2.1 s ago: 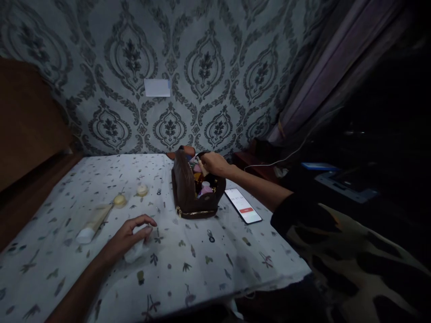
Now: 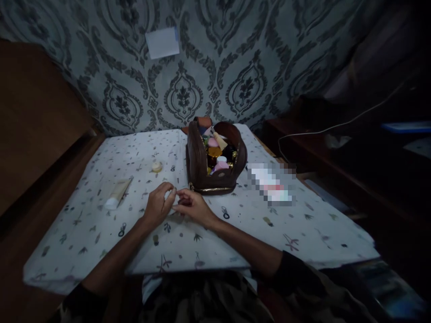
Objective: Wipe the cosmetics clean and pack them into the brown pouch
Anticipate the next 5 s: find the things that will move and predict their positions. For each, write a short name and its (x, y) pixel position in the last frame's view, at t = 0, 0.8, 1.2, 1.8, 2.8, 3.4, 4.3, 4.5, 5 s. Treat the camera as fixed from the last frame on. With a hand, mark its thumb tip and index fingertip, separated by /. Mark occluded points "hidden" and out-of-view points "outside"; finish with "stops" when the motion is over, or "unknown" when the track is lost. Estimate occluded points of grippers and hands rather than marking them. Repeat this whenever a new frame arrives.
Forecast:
small yellow cream jar: (176, 199) (173, 205) (171, 205) hidden (179, 195) (186, 201) (213, 152) (210, 153) (207, 154)
white wipe: (170, 203) (165, 210) (163, 209) (175, 202) (183, 213) (176, 214) (182, 208) (183, 209) (185, 210)
left hand: (176, 189)/(175, 198) (175, 190)/(165, 201) (172, 187)/(166, 191) (179, 197)/(177, 189) (187, 207)/(186, 193) (176, 191)/(178, 194) (181, 188)/(178, 196) (183, 189)/(181, 193) (183, 189)/(181, 194)
right hand: (170, 211)/(174, 198) (169, 215)/(173, 199) (171, 211)/(169, 195) (180, 195)/(180, 187) (178, 200)/(183, 190) (188, 210)/(180, 186) (215, 154)/(211, 148) (213, 157)/(206, 146) (216, 152)/(211, 148)

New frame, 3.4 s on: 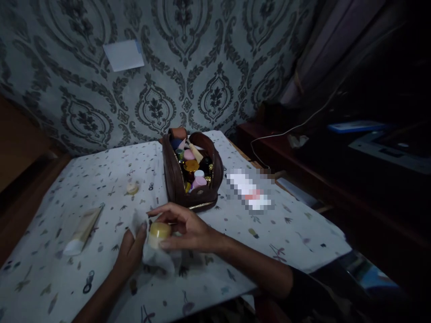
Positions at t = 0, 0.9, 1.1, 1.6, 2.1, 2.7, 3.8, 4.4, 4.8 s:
small yellow cream jar: (159, 235) (188, 168) (185, 169) (182, 169) (182, 169) hidden hidden hidden hidden
small yellow cream jar: (132, 188) (132, 188) (132, 188) (132, 188) (132, 188) hidden (154, 223) (154, 223) (156, 220)
white wipe: (152, 249) (160, 236) (162, 238) (164, 238) (143, 223) (142, 192) (136, 225) (137, 231) (138, 233)
left hand: (149, 220)/(155, 219) (158, 213)/(157, 221) (159, 214)/(160, 216) (159, 214)/(160, 218) (137, 203)/(135, 198) (142, 190)/(144, 181) (146, 214)/(145, 219) (138, 209)/(144, 219) (147, 227)/(152, 218)
right hand: (159, 252)/(151, 218) (189, 170)/(184, 165) (188, 173)/(179, 162) (190, 167)/(184, 164) (164, 230)/(161, 236) (155, 245)/(147, 248) (143, 234)/(148, 216) (144, 240)/(149, 208) (149, 227)/(147, 207)

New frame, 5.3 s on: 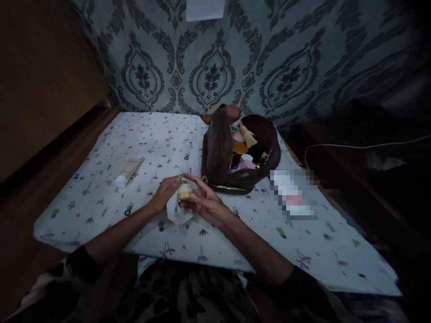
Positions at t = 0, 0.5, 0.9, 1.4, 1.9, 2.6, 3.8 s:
small yellow cream jar: (185, 192) (188, 187) (191, 185) (190, 190) (191, 188) (194, 185) (205, 185)
white wipe: (176, 206) (178, 201) (181, 192) (184, 200) (191, 195) (184, 203) (187, 217)
left hand: (182, 176)/(187, 192) (181, 171)/(188, 176) (192, 186)/(192, 170) (194, 197)/(200, 176) (191, 196)/(203, 181) (191, 191)/(198, 172) (194, 185)/(195, 198)
right hand: (190, 195)/(183, 175) (188, 194)/(188, 176) (193, 187)/(195, 180) (191, 187)/(190, 183) (191, 191)/(192, 181) (193, 189)/(197, 181) (199, 191)/(204, 177)

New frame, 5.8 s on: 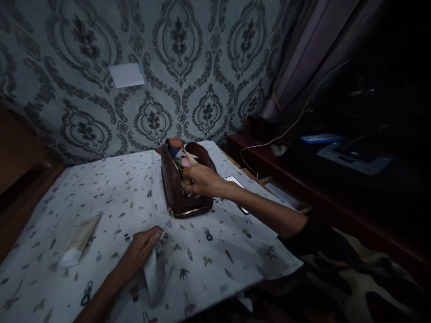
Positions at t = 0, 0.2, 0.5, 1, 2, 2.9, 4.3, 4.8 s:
wide gold tube with white cap: (80, 240) (80, 240) (80, 240) (80, 240) (144, 244) (142, 236) (139, 239) (148, 231)
white wipe: (158, 267) (158, 268) (156, 268) (153, 246) (147, 212) (136, 219) (128, 214) (139, 215)
right hand: (187, 187)/(188, 186) (187, 187)/(189, 186) (186, 184)/(188, 183) (173, 222)/(169, 227) (151, 224)/(141, 231) (141, 256)/(134, 233) (141, 254)/(140, 231) (146, 239)/(141, 229)

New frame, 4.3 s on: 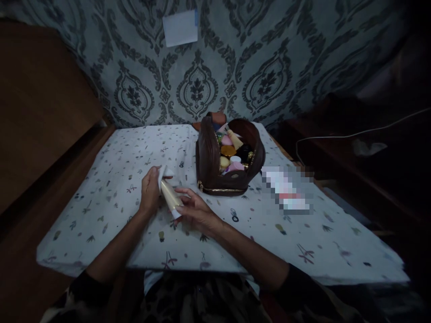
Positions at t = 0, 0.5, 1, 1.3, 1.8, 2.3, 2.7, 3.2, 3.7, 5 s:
wide gold tube with white cap: (171, 198) (179, 194) (173, 191) (175, 188) (172, 187) (182, 181) (181, 182) (173, 197) (175, 202) (175, 192)
white wipe: (165, 175) (173, 179) (162, 189) (165, 194) (156, 185) (173, 192) (167, 190) (157, 190) (162, 194) (159, 187)
left hand: (157, 166)/(164, 172) (171, 178)/(170, 168) (163, 172)/(163, 183) (168, 175)/(169, 184) (163, 177)/(161, 181) (187, 197)/(181, 175) (179, 203)/(181, 177) (167, 188)/(171, 182) (181, 192)/(181, 183) (157, 175)/(162, 177)
right hand: (175, 209)/(173, 192) (180, 199)/(175, 191) (176, 205)/(176, 191) (177, 202)/(182, 195) (178, 203)/(178, 193) (179, 200)/(184, 191) (184, 191)/(183, 196) (185, 190)/(180, 195) (176, 203)/(175, 208) (184, 194)/(184, 186)

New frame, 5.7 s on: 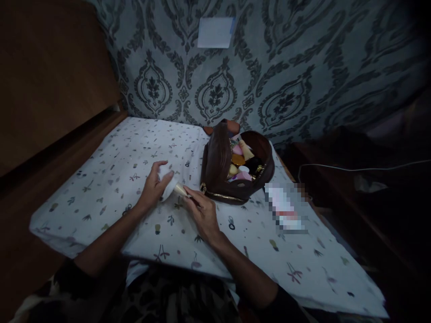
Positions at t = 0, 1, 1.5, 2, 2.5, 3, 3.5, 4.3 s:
wide gold tube with white cap: (176, 189) (181, 191) (187, 187) (176, 194) (178, 191) (184, 191) (177, 199) (171, 198)
white wipe: (168, 181) (171, 181) (172, 180) (163, 179) (166, 178) (175, 185) (178, 184) (161, 184)
left hand: (172, 172)/(168, 164) (174, 175)/(172, 163) (179, 181)/(171, 166) (172, 175)/(164, 178) (173, 172)/(168, 172) (178, 185)/(186, 176) (180, 183)/(188, 179) (167, 165)/(163, 175)
right hand: (183, 198)/(179, 189) (189, 192)/(184, 195) (199, 187)/(193, 191) (184, 202)/(180, 199) (186, 201)/(176, 203) (191, 198)/(181, 183) (183, 199)/(174, 191) (178, 201)/(168, 191)

